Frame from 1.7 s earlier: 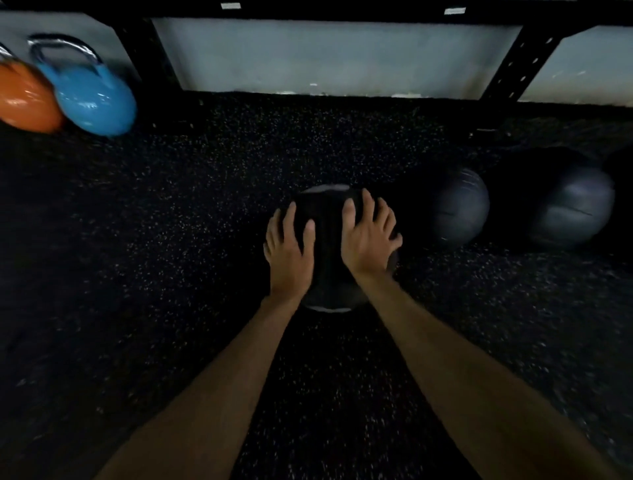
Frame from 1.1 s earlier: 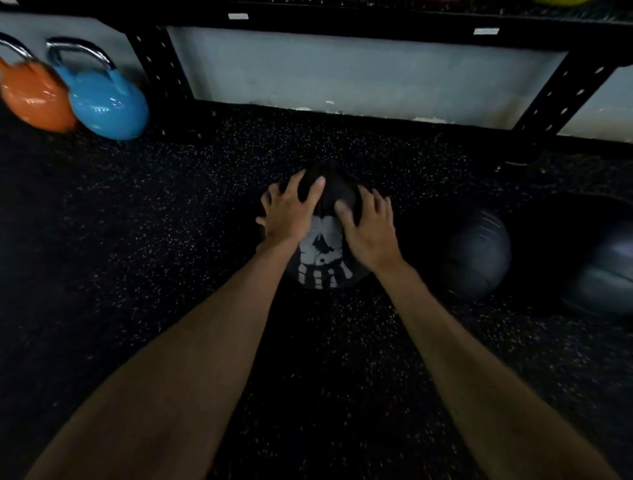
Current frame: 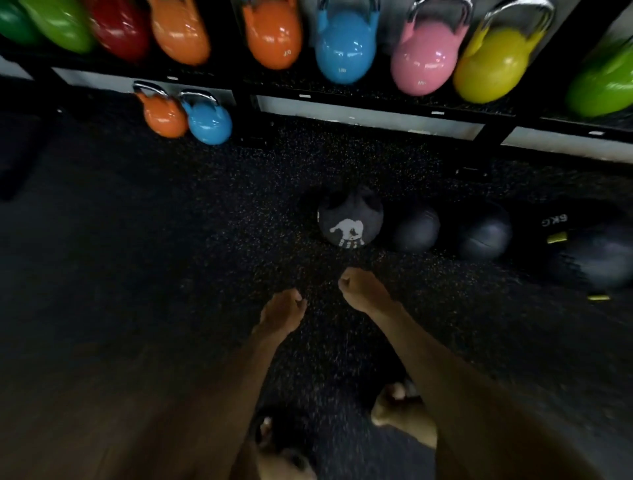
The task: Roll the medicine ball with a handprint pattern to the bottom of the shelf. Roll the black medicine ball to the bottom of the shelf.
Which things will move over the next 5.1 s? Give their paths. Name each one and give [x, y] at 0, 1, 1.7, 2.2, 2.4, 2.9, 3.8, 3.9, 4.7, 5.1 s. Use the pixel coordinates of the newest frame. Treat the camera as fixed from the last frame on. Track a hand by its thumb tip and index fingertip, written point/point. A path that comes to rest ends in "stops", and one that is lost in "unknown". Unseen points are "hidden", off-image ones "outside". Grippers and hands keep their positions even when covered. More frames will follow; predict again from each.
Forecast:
small plain black medicine ball: hidden outside outside outside outside outside [206, 440] [204, 429] [199, 405] [198, 394]
left hand: [301, 302]/[296, 305] outside outside outside outside outside [197, 422]/[200, 410] [202, 402]/[204, 399] [188, 416]/[185, 391] [198, 375]/[200, 364]
right hand: [339, 283]/[344, 292] outside outside outside outside outside [224, 401]/[229, 404] [220, 396]/[222, 397] [198, 413]/[217, 402] [205, 396]/[221, 383]

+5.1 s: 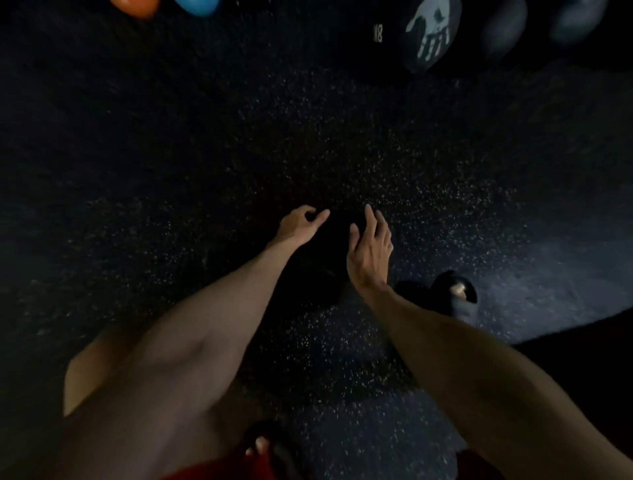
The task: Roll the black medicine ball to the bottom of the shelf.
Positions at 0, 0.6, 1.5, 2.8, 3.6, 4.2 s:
small plain black medicine ball: [326, 252] [336, 275] [338, 217] [327, 151] [316, 98] [315, 66]
left hand: [329, 210]/[314, 213] [308, 258]/[304, 255] [328, 210]/[298, 198] [312, 126]/[283, 141] [310, 71]/[293, 80] [317, 53]/[297, 54]
right hand: [355, 226]/[367, 209] [313, 196]/[321, 206] [313, 173]/[319, 178] [335, 125]/[343, 122] [327, 84]/[345, 82] [317, 68]/[340, 57]

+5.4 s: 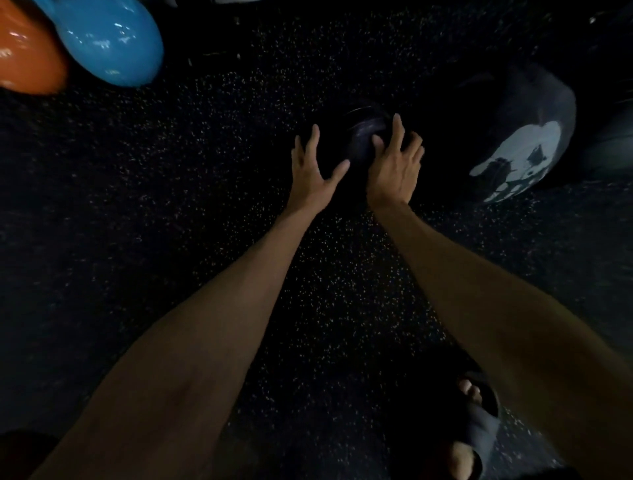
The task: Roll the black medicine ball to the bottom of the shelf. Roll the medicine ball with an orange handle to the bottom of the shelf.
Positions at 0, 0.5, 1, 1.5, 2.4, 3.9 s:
small plain black medicine ball: [354, 150] [352, 180] stops
left hand: [346, 164]/[314, 131] [321, 157]/[297, 143] unknown
right hand: [380, 137]/[403, 118] [401, 177]/[395, 173] unknown

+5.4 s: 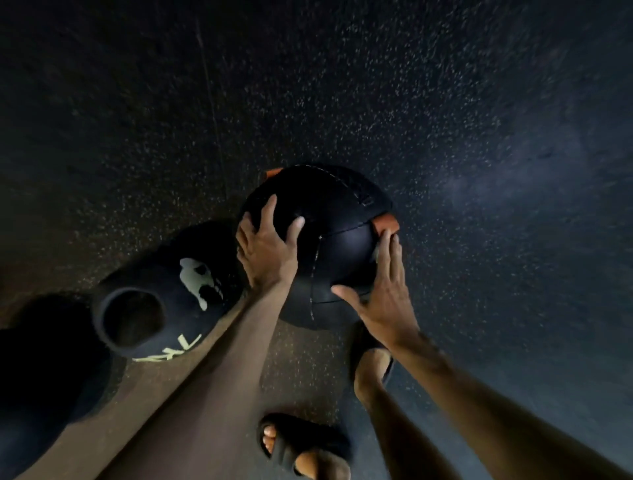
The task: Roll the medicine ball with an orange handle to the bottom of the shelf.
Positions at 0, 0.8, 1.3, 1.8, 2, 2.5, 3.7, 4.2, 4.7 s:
large black medicine ball with orange handle: [318, 245] [286, 139] [278, 83] [254, 25] outside outside outside outside outside
left hand: [298, 218]/[270, 196] [255, 110]/[226, 80] [260, 58]/[224, 25] outside outside outside outside outside outside
right hand: [332, 284]/[386, 232] [280, 159]/[319, 102] outside outside outside outside outside outside outside

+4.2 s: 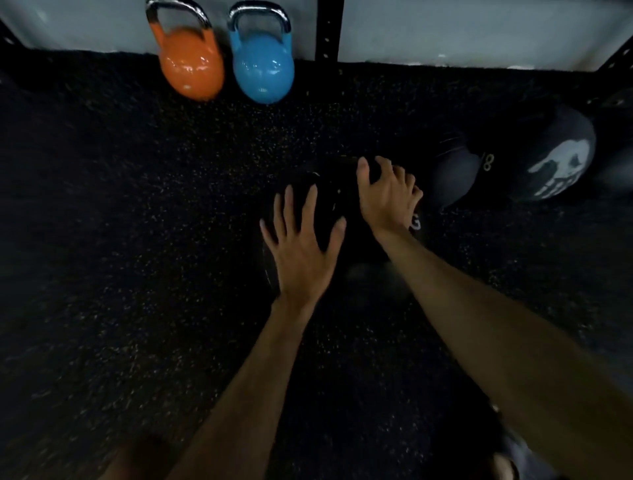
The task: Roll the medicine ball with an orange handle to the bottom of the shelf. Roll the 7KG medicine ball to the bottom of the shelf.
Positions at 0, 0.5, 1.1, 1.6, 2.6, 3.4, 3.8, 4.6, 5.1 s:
large black medicine ball with orange handle: [341, 238] [330, 207] [336, 158] [338, 131] [345, 145] stops
left hand: [337, 221]/[313, 194] [322, 162]/[297, 145] [343, 166]/[324, 137] [349, 114]/[334, 88] unknown
right hand: [365, 164]/[379, 163] [353, 162]/[369, 143] [359, 121]/[386, 104] [370, 130]/[390, 107] unknown

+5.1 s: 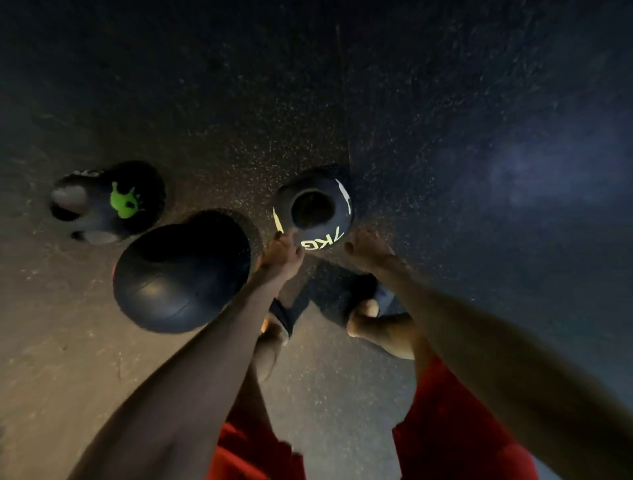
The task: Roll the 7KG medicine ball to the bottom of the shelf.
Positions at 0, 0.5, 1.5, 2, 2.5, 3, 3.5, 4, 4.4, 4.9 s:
7KG medicine ball with grips and pale yellow handprint: [313, 212] [316, 211] [328, 164] [329, 140] [337, 118] [340, 96] [336, 84] [325, 47] [330, 31] outside
left hand: [301, 244]/[295, 226] [301, 195]/[294, 182] [313, 140]/[308, 131] [333, 135]/[321, 115] [345, 127]/[326, 97] [341, 60]/[330, 40] [332, 43]/[328, 31] outside outside outside
right hand: [343, 242]/[350, 238] [328, 207]/[348, 200] [333, 142]/[341, 131] [341, 134]/[348, 118] [360, 80]/[359, 76] [359, 49]/[364, 54] [352, 50]/[353, 49] outside outside outside

